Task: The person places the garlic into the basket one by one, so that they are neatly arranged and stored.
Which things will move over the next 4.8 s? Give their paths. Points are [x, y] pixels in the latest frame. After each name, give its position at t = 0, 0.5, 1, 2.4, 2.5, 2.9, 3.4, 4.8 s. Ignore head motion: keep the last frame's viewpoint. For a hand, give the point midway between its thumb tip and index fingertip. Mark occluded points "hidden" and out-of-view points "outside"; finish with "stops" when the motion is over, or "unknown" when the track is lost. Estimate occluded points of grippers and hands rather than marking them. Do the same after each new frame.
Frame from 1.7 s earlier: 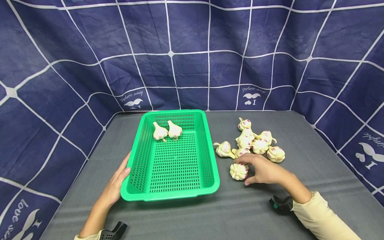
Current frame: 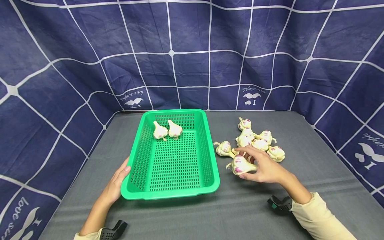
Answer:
garlic bulb: [241, 165] [242, 159] [239, 149] [212, 134] [211, 133] [205, 130] [200, 129] [186, 121]
right hand: [237, 165] [238, 159] [237, 150] [210, 135] [208, 134] [203, 130] [197, 130] [186, 124]

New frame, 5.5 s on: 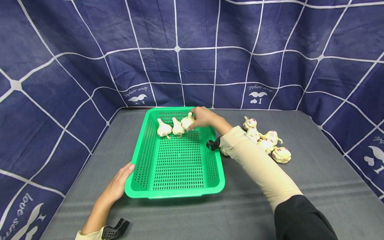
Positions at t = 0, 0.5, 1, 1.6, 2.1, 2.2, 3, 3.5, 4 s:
right hand: [186, 123] [187, 125] [190, 129] [188, 128] [188, 123] [188, 121] [189, 120] [192, 121] [199, 125]

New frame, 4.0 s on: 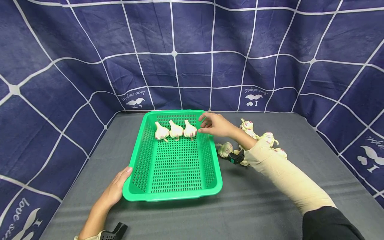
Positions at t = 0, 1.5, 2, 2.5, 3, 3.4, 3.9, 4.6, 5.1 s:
garlic bulb: hidden [245, 158] [245, 158] [245, 158] [245, 158] [245, 159] [246, 153] [242, 144] [240, 138]
right hand: [196, 127] [238, 147] [238, 153] [239, 156] [240, 157] [240, 157] [243, 152] [241, 144] [240, 138]

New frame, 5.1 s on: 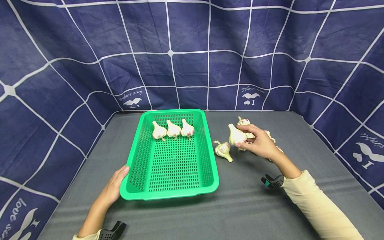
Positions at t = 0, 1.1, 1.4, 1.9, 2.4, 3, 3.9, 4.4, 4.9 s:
garlic bulb: [237, 137] [226, 133] [224, 133] [221, 133] [214, 132] [202, 131] [183, 127] [174, 129] [165, 130]
right hand: [236, 137] [226, 136] [224, 135] [220, 134] [213, 134] [202, 134] [182, 128] [173, 131] [162, 133]

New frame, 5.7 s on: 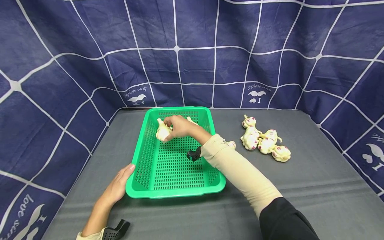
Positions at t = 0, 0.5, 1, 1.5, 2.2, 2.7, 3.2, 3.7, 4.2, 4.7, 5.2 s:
garlic bulb: [163, 133] [162, 136] [161, 141] stops
right hand: [160, 136] [159, 138] [159, 143] [159, 142] [159, 143] [161, 134] [173, 129] [184, 126] [196, 130] [212, 132] [229, 136]

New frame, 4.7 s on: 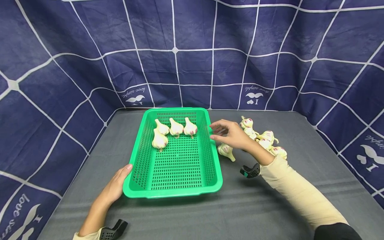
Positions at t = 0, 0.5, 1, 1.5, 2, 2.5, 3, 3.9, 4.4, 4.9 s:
garlic bulb: [226, 150] [226, 150] [226, 150] [227, 149] [230, 144] [233, 142] [234, 137] [227, 129] [217, 125] [206, 123]
right hand: [209, 133] [226, 137] [226, 145] [224, 148] [227, 144] [228, 142] [230, 137] [223, 128] [213, 123] [201, 123]

